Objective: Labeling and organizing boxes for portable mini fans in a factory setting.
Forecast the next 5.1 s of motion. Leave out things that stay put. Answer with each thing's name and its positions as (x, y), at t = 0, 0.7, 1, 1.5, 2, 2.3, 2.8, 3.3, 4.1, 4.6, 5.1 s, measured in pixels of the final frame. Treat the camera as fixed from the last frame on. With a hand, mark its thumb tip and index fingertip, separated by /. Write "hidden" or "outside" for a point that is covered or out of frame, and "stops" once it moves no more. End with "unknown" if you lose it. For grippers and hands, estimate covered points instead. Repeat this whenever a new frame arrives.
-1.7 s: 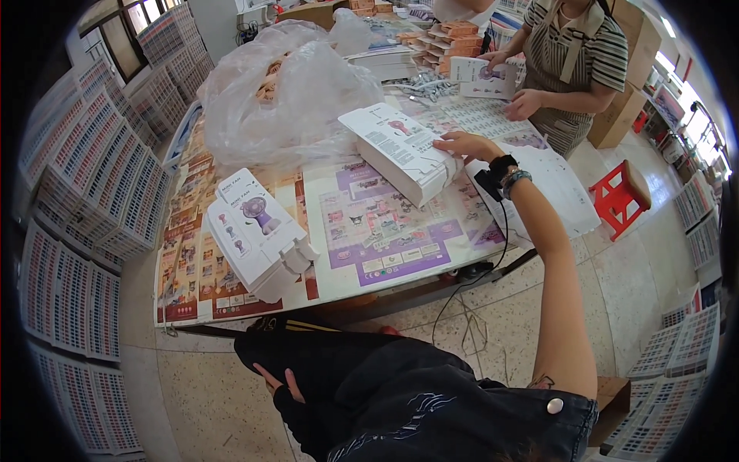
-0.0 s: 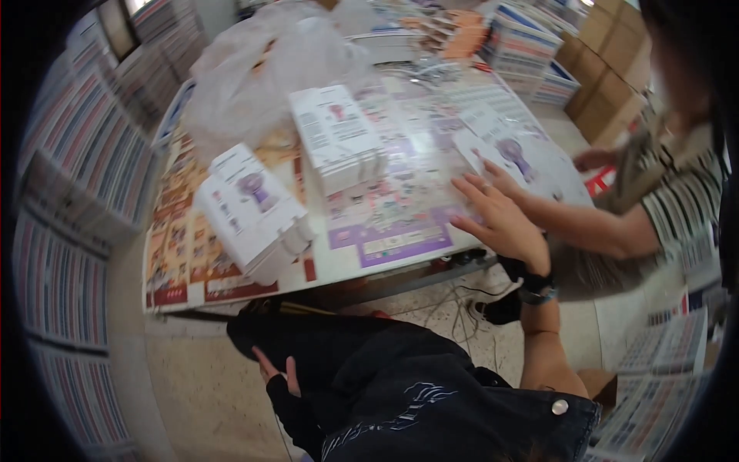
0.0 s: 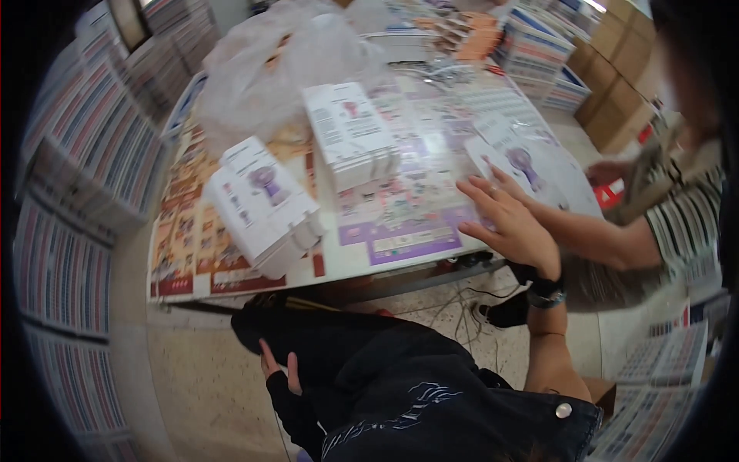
flat white mini fan box: (349, 121) (349, 121) (349, 121) (345, 126) (409, 87) (383, 88) (299, 132) (341, 78) (339, 113) (339, 116) (335, 120)
left hand: (290, 354)/(258, 337) (274, 317)/(247, 277) (367, 189)/(327, 162) (356, 171)/(317, 154) (361, 188)/(324, 154) (361, 189)/(326, 154) (357, 160)/(334, 129) (316, 149)/(285, 136) (329, 170)/(323, 156) (333, 175)/(327, 160) (329, 183)/(322, 168)
right hand: (462, 228)/(462, 182) (350, 227)/(358, 171) (374, 135)/(389, 115) (374, 141)/(373, 136) (438, 105)/(435, 106) (414, 105)/(412, 99) (380, 140)/(362, 126) (386, 113)/(377, 108) (389, 119)/(374, 120) (381, 121)/(369, 124) (390, 116)/(371, 126)

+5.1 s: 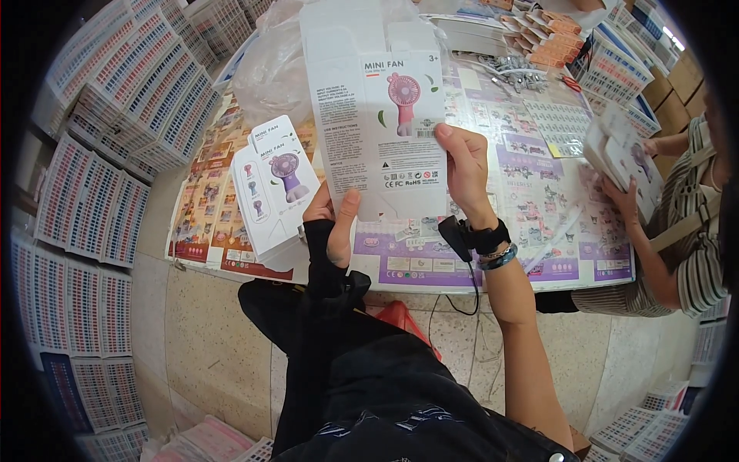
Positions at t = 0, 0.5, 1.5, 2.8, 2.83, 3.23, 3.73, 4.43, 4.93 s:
flat white mini fan box: (379, 115) (377, 117) (406, 118) stops
barcode sticker sheet: (561, 127) (561, 127) (584, 82) (451, 252) (448, 252) (403, 330) (315, 371) (303, 359) (304, 362)
left hand: (354, 191)/(352, 169) (351, 195)/(350, 173) (410, 283)/(417, 239) (430, 293)/(437, 281) (434, 289)/(442, 280) (387, 352)/(394, 303) (301, 358)/(300, 331) (295, 345)/(282, 322) (301, 350)/(285, 325)
right hand: (441, 127)/(417, 133) (447, 129)/(419, 138) (556, 106)/(559, 77) (461, 316)/(462, 268) (459, 321)/(459, 274) (442, 339)/(424, 312) (311, 341)/(290, 327) (290, 329)/(284, 329) (290, 330)/(281, 329)

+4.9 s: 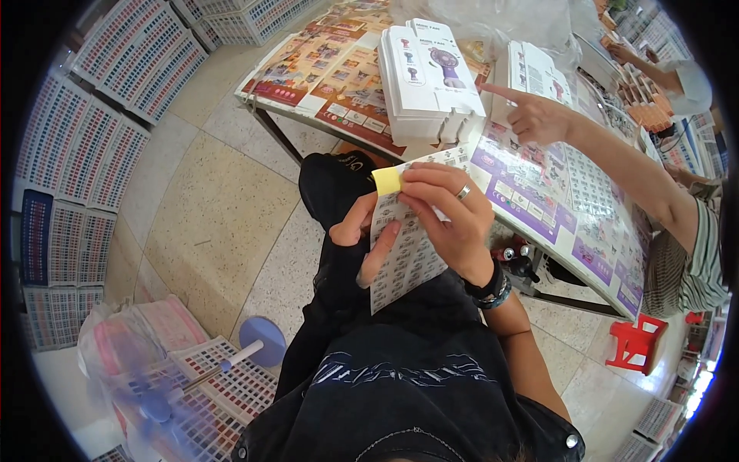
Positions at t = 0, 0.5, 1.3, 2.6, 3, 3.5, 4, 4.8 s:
barcode sticker sheet: (411, 233) (398, 236) (401, 229) (399, 201) (404, 202) (394, 235) (388, 229) (388, 223)
small barcode label: hidden hidden (387, 214) (337, 209) (333, 235) (361, 191) (390, 147) hidden
left hand: (397, 224)/(387, 191) (387, 215)/(382, 187) (339, 180)/(371, 186) (318, 203)/(334, 192) (318, 207)/(341, 199) (382, 236)/(380, 193) (376, 218)/(367, 195) (362, 202)/(359, 200)
right hand: (410, 192)/(412, 183) (399, 209)/(402, 199) (385, 235)/(398, 218) (365, 225)/(349, 212) (360, 243)/(348, 233) (382, 213)/(411, 153) (391, 207)/(427, 155) (384, 213)/(382, 181)

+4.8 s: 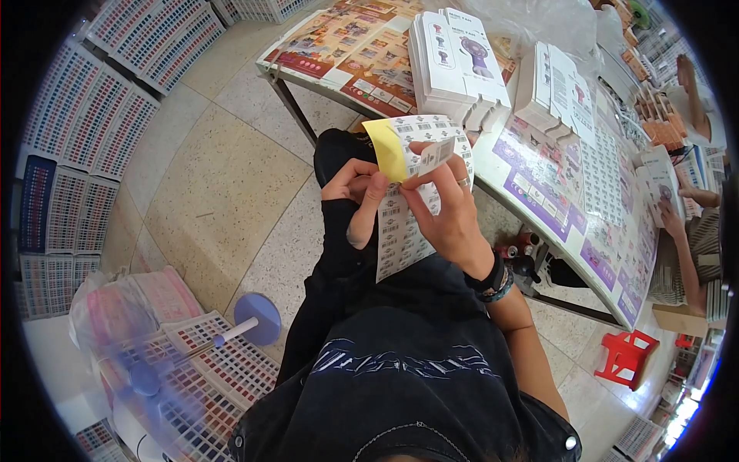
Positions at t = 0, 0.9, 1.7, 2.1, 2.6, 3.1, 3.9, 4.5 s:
stack of flat mini fan boxes: (458, 69) (458, 69) (458, 69) (458, 69) (454, 70) (413, 88) (397, 58) (445, 82)
barcode sticker sheet: (416, 199) (580, 189) (610, 218) stops
small barcode label: hidden hidden hidden hidden hidden (464, 26) (539, 54) (543, 66)
small barcode label: (436, 154) (707, 264) hidden hidden hidden hidden hidden hidden
left hand: (387, 176)/(382, 175) (542, 153)/(537, 161) (399, 90)/(390, 70) (367, 100)/(369, 94) (383, 130)/(382, 130) (369, 118)/(370, 114) (354, 64)/(336, 38) (420, 150)/(444, 87)
right hand: (408, 190)/(417, 153) (648, 261)/(703, 309) (571, 233)/(623, 204) (462, 63)/(498, 12) (453, 67)/(495, 28) (402, 96)/(459, 35) (472, 115)/(524, 62) (485, 135)/(536, 76)

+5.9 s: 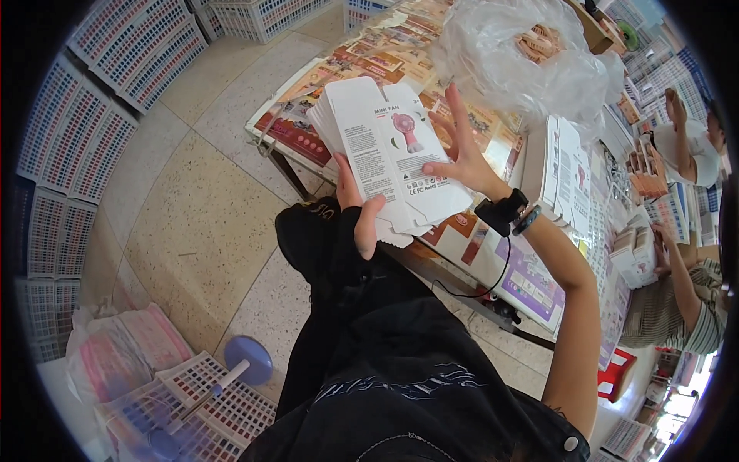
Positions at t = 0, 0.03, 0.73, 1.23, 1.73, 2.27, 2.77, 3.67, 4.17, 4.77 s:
small barcode label: (449, 76) (452, 77) (445, 58) (437, 37) (457, 29) (455, 49) (453, 65) (447, 71) stops
small barcode label: hidden hidden (458, 71) (438, 88) (452, 64) (450, 57) (443, 83) (440, 92) stops
small barcode label: hidden hidden (462, 120) (393, 160) (388, 156) (447, 135) (438, 139) (429, 150) stops
left hand: (379, 203)/(341, 152) (379, 201)/(342, 151) (387, 233)/(366, 177) (368, 162)/(360, 153) (361, 166)/(352, 168) (393, 178)/(398, 163) (416, 215)/(431, 176) unknown
right hand: (423, 170)/(454, 88) (424, 168)/(455, 88) (469, 130)/(479, 54) (436, 166)/(429, 61) (428, 150)/(455, 52) (458, 121)/(474, 39) (461, 134)/(483, 73) (438, 135)/(453, 76) stops

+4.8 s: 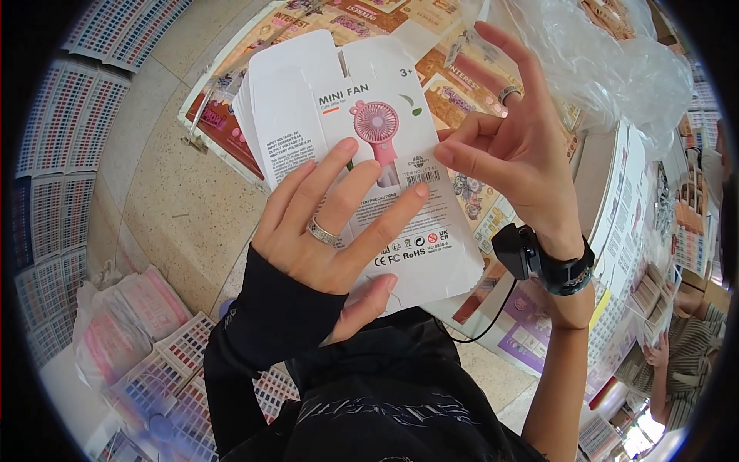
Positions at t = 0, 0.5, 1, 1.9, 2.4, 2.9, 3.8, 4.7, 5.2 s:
flat white mini fan box: (365, 172) (365, 172) (365, 172) (379, 179) (404, 143) (456, 73) stops
small barcode label: (469, 15) outside outside (524, 36) (544, 23) (493, 7) (448, 0) (442, 2) outside
small barcode label: (453, 54) (441, 67) hidden hidden hidden (451, 122) (434, 148) stops
small barcode label: (420, 171) (419, 170) (421, 165) (421, 165) (471, 97) hidden hidden hidden hidden
left hand: (372, 275)/(413, 200) (376, 271)/(405, 191) (377, 260)/(362, 166) (336, 265)/(338, 230) (336, 264)/(362, 220) (377, 285)/(419, 246) (368, 261)/(417, 199) (371, 263)/(416, 172) (367, 263)/(417, 170)
right hand: (440, 146)/(480, 29) (425, 147)/(490, 12) (411, 122)/(490, 13) (465, 203)/(523, 78) (498, 147)/(541, 53) (493, 131)/(518, 29) (447, 119)/(442, 27) (450, 124)/(448, 35) (458, 81)/(498, 14)

